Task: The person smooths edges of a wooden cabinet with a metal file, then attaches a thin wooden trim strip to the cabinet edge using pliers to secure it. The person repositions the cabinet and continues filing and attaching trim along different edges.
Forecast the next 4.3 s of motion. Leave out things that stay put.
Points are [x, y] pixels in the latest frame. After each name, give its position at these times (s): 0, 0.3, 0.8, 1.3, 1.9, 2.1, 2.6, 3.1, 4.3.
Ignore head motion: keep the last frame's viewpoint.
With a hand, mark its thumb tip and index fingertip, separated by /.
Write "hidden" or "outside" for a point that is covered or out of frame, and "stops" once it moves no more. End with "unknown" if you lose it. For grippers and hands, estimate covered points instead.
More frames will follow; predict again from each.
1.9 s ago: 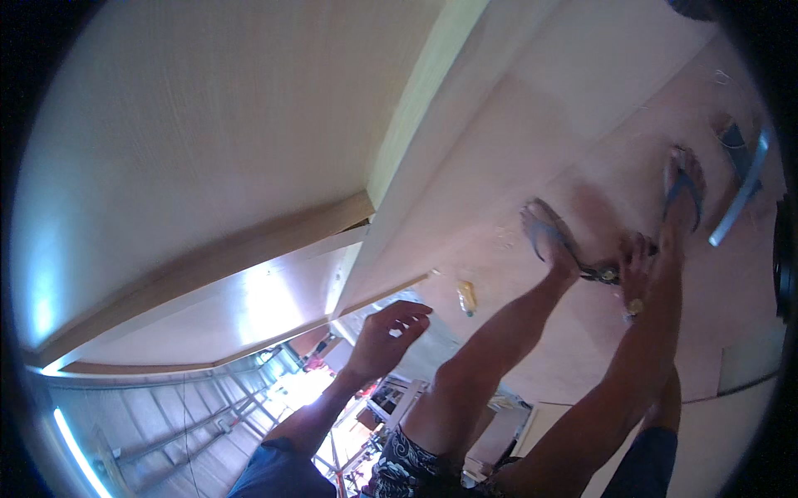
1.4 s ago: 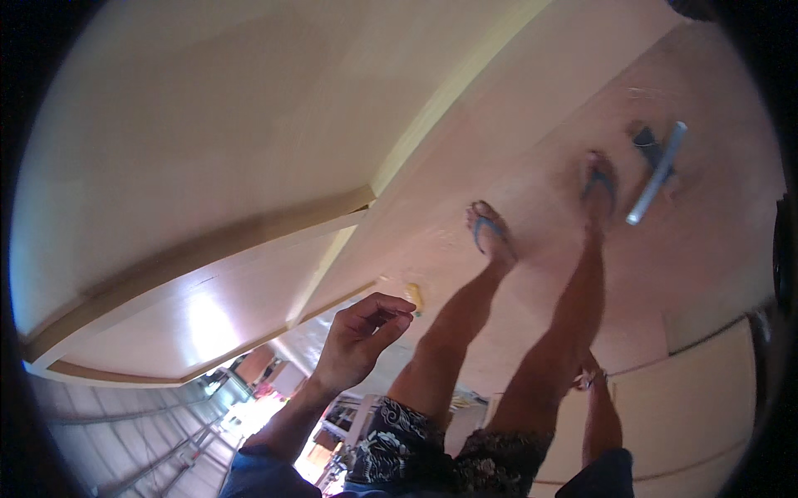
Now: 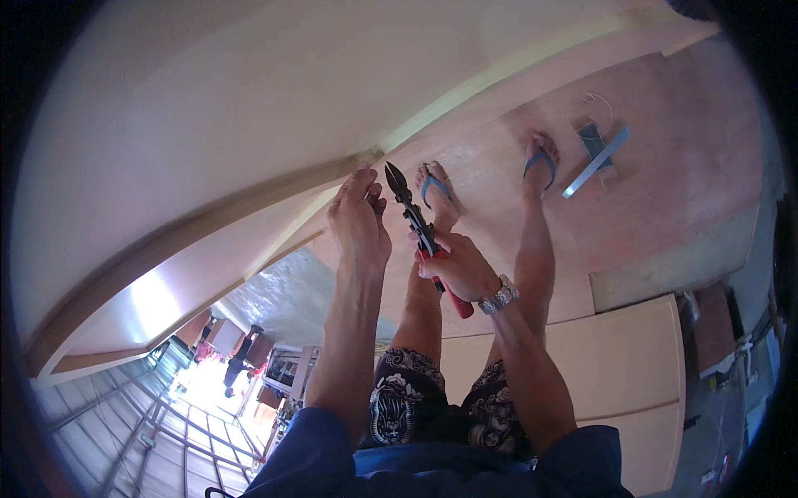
red-handled snips (cutting pliers): [421, 232] [422, 226] [411, 216] [412, 213] [413, 213] [413, 212] [431, 214] [413, 214] [432, 201]
thin wooden trim strip: [193, 227] [198, 223] [201, 218] [199, 219] [201, 218] [203, 217] [204, 217] [206, 215] [213, 199]
left hand: [358, 166]/[366, 169] [362, 164]/[369, 170] [364, 163]/[372, 165] [367, 165]/[374, 163] [368, 165]/[375, 163] [367, 163]/[374, 167] [367, 167]/[373, 169] [359, 164]/[371, 162] [380, 158]/[386, 161]
right hand: [425, 267]/[416, 242] [425, 262]/[415, 237] [412, 255]/[401, 227] [411, 250]/[404, 222] [413, 248]/[407, 222] [415, 245]/[413, 229] [430, 246]/[431, 235] [415, 250]/[419, 232] [429, 239]/[433, 219]

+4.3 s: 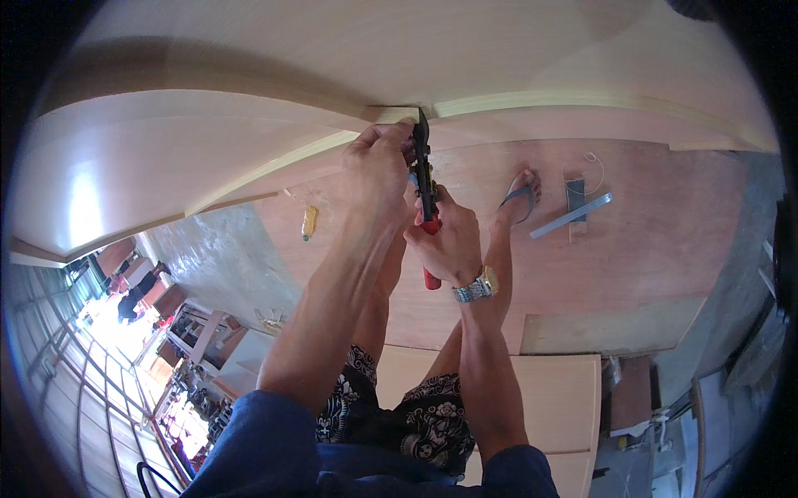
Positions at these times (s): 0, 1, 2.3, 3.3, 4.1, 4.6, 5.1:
red-handled snips (cutting pliers): [426, 189] [411, 231] [405, 197] [423, 196] [434, 210] [429, 234] [408, 207]
thin wooden trim strip: [218, 77] [207, 89] [210, 93] [231, 86] [224, 91] [202, 104] [192, 104]
left hand: [405, 121]/[409, 128] [386, 123]/[389, 135] [388, 119]/[396, 122] [406, 122]/[407, 127] [393, 122]/[397, 133] [379, 123]/[377, 133] [373, 119]/[380, 121]
right hand: [413, 226]/[424, 207] [398, 260]/[405, 248] [392, 234]/[399, 213] [410, 225]/[410, 210] [416, 236]/[419, 232] [415, 264]/[418, 254] [409, 247]/[417, 228]

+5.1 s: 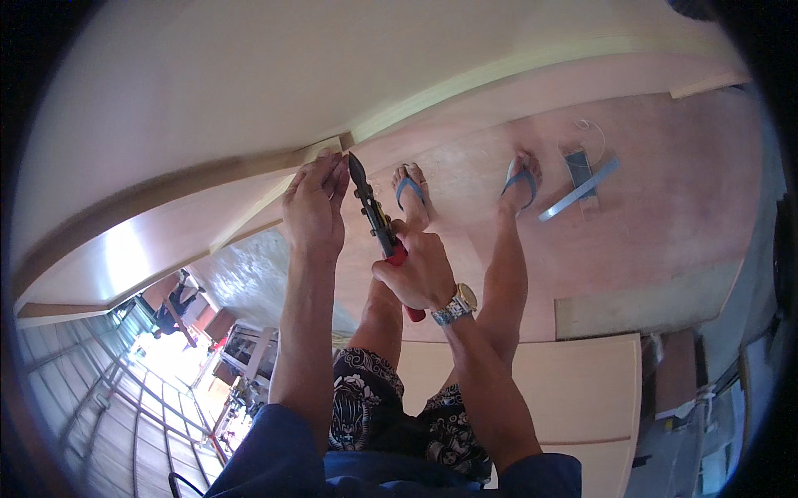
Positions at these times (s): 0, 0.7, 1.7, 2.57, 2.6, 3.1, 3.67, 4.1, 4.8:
red-handled snips (cutting pliers): [378, 224] [354, 218] [349, 215] [360, 225] [364, 227] [366, 221] [412, 248] [449, 243] [457, 253]
thin wooden trim strip: [168, 189] [175, 180] [173, 183] [177, 184] [179, 183] [184, 178] [177, 183] [165, 195] [148, 198]
left hand: [320, 155]/[329, 153] [340, 152]/[347, 154] [341, 151]/[346, 157] [339, 160]/[349, 163] [338, 158]/[349, 162] [332, 155]/[341, 163] [332, 153]/[336, 164] [322, 155]/[325, 170] [315, 152]/[321, 166]
right hand: [383, 263]/[391, 242] [377, 246]/[378, 228] [374, 242]/[380, 231] [380, 247]/[384, 236] [382, 248]/[387, 236] [381, 243]/[391, 222] [402, 278]/[411, 260] [429, 276]/[439, 265] [432, 272]/[445, 270]

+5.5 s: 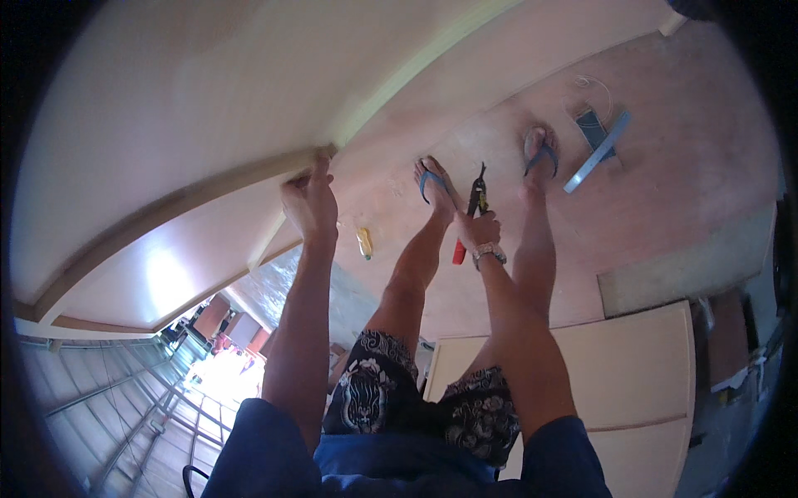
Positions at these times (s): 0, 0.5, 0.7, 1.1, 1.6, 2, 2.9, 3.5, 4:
red-handled snips (cutting pliers): [476, 205] [494, 163] stops
thin wooden trim strip: [168, 209] [193, 197] [193, 192] [183, 195] [188, 188] [195, 189] [191, 212] [183, 220] [176, 227]
left hand: [321, 151]/[320, 164] [320, 155]/[305, 161] [321, 193]/[313, 186] [302, 175]/[307, 158] [314, 169]/[318, 161] [323, 168]/[325, 164] [308, 168]/[314, 163] [325, 156]/[330, 163] [325, 157]/[318, 164]
right hand: [455, 214]/[488, 218] [478, 178]/[513, 163] [457, 171]/[489, 158] [325, 172]/[344, 150] [323, 157]/[333, 153] [328, 154]/[342, 158] [332, 153]/[341, 158] [341, 173]/[340, 163] [337, 169]/[344, 167]

